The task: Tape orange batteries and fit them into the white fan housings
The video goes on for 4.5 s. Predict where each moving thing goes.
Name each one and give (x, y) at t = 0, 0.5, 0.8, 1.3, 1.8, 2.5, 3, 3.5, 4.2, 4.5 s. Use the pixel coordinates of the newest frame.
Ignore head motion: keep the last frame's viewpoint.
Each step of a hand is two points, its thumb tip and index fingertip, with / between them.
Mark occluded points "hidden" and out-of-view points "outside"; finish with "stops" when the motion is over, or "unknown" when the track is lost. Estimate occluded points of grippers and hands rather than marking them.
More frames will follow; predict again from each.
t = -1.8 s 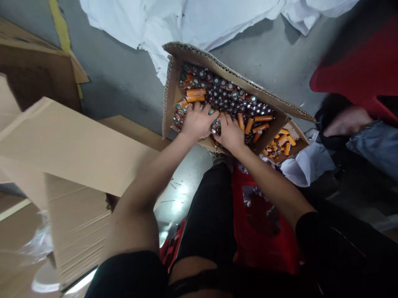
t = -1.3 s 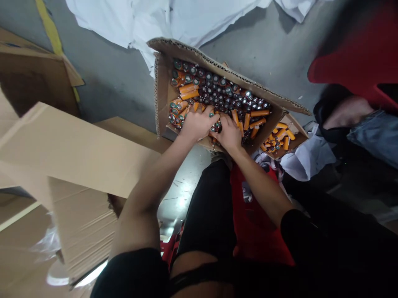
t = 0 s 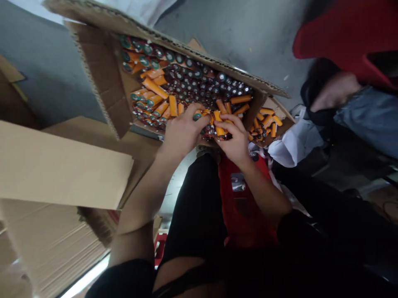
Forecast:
handful of orange batteries: (213, 122) (271, 118) hidden hidden hidden hidden hidden hidden hidden hidden
handful of orange batteries: hidden hidden (239, 107) (240, 111) (239, 118) (278, 143) hidden hidden hidden hidden
handful of orange batteries: hidden hidden hidden hidden hidden (213, 124) (209, 128) (174, 105) (175, 115) (182, 122)
left hand: (201, 125)/(211, 118) (267, 135)/(276, 127) (232, 132)/(231, 109) (228, 131)/(231, 123) (227, 129)/(227, 127) (226, 130)/(225, 131) (206, 132)/(207, 130) (188, 116)/(181, 99) (187, 122)/(181, 105) (188, 140)/(185, 118)
right hand: (216, 132)/(211, 123) (267, 136)/(269, 124) (252, 129)/(245, 119) (230, 122)/(231, 116) (232, 121)/(234, 124) (268, 148)/(264, 145) (252, 133)/(245, 129) (209, 141)/(205, 129) (214, 133)/(208, 129) (229, 140)/(227, 137)

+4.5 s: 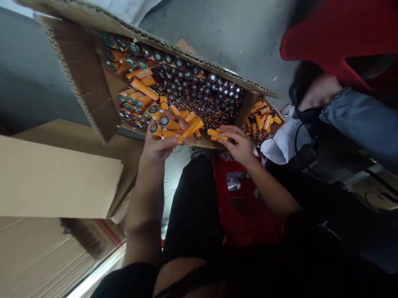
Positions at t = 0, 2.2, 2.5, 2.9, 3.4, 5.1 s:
small cardboard box of orange batteries: (262, 121) (345, 214) hidden outside outside outside
left hand: (179, 142)/(175, 120) (314, 184)/(293, 165) unknown
right hand: (221, 140)/(219, 137) (309, 220)/(299, 212) outside outside outside outside

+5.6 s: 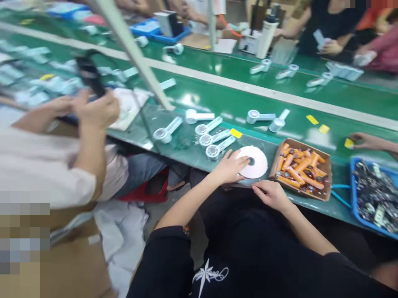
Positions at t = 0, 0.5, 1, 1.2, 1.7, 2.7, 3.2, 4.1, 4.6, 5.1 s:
white tape roll: (251, 162) (245, 160) (262, 159) (260, 163) (266, 169) (270, 175) (269, 164) (248, 164) stops
white fan housing: (260, 117) (260, 117) (260, 117) (260, 117) (260, 117) (260, 117) (260, 117) (260, 117) (291, 135) (286, 135)
orange battery: hidden hidden hidden hidden hidden (357, 187) (368, 188) outside outside (342, 131)
left hand: (243, 179)/(251, 164) (241, 173)/(243, 161) (253, 175)/(263, 163) (250, 176)/(261, 166) (254, 180)/(269, 173) (258, 187)/(275, 180) (261, 178)/(285, 173) (263, 164)/(265, 157) (286, 137)/(282, 136) (294, 131)/(287, 132)
right hand: (255, 188)/(251, 191) (253, 189)/(251, 194) (302, 172)/(294, 169) (309, 166)/(300, 163) (320, 166)/(312, 166) (316, 187)/(328, 191) (307, 192)/(304, 170) (384, 199)/outside (389, 196)/outside (315, 136)/(320, 125)

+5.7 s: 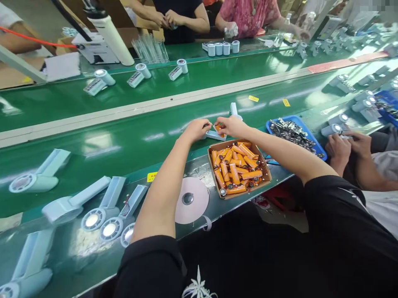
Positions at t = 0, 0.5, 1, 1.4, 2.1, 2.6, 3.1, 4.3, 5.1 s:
white tape roll: (189, 199) (189, 199) (189, 199) (185, 199) (167, 184) (141, 198) (152, 201) (202, 188) (190, 206)
white fan housing: (210, 134) (215, 134) (202, 123) (215, 127) stops
white fan housing: (234, 112) (234, 112) (232, 122) (230, 130) (238, 137) stops
orange battery: (220, 130) (214, 123) (207, 115) (214, 118) stops
orange battery: hidden hidden hidden hidden hidden hidden (241, 146) (238, 182) (297, 154)
right hand: (220, 133)/(215, 126) (214, 139)/(213, 139) unknown

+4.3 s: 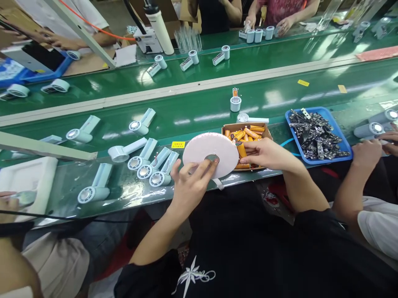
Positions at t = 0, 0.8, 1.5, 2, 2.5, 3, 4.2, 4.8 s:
white tape roll: (211, 156) (199, 167) (199, 167) (199, 167) (199, 167) (199, 167) (199, 167) (195, 171)
white fan housing: (250, 118) (250, 118) (242, 114) (223, 103) (227, 117) (229, 116) (241, 114) (238, 109)
orange battery: (241, 151) (319, 131) (292, 117) (276, 108) (230, 101) (232, 112) (243, 114) (244, 105)
left hand: (205, 173)/(218, 160) (228, 130)/(228, 125) (246, 113)/(243, 117) (220, 122)/(225, 114) (224, 120)/(225, 121) (229, 110)/(230, 112) (236, 106)/(237, 106) (195, 193)/(196, 176)
right hand: (238, 160)/(237, 155) (308, 145)/(317, 130) unknown

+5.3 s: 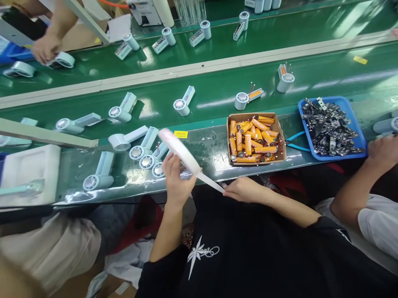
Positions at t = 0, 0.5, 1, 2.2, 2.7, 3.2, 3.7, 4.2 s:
white tape roll: (179, 151) (204, 152) (217, 157) (210, 167) stops
white fan housing: (160, 169) (160, 169) (160, 169) (160, 169) (225, 87) (245, 91) (249, 93) (249, 95)
orange battery: hidden (258, 138) (261, 146) (293, 132) (299, 105) (252, 94) (250, 102) (255, 102)
right hand: (222, 196)/(229, 199) (246, 139)/(250, 123) (259, 147)/(265, 143) (294, 136)/(310, 120) (291, 113)/(309, 92) (249, 99)/(246, 91) (250, 106)/(246, 100) (260, 97)/(254, 98)

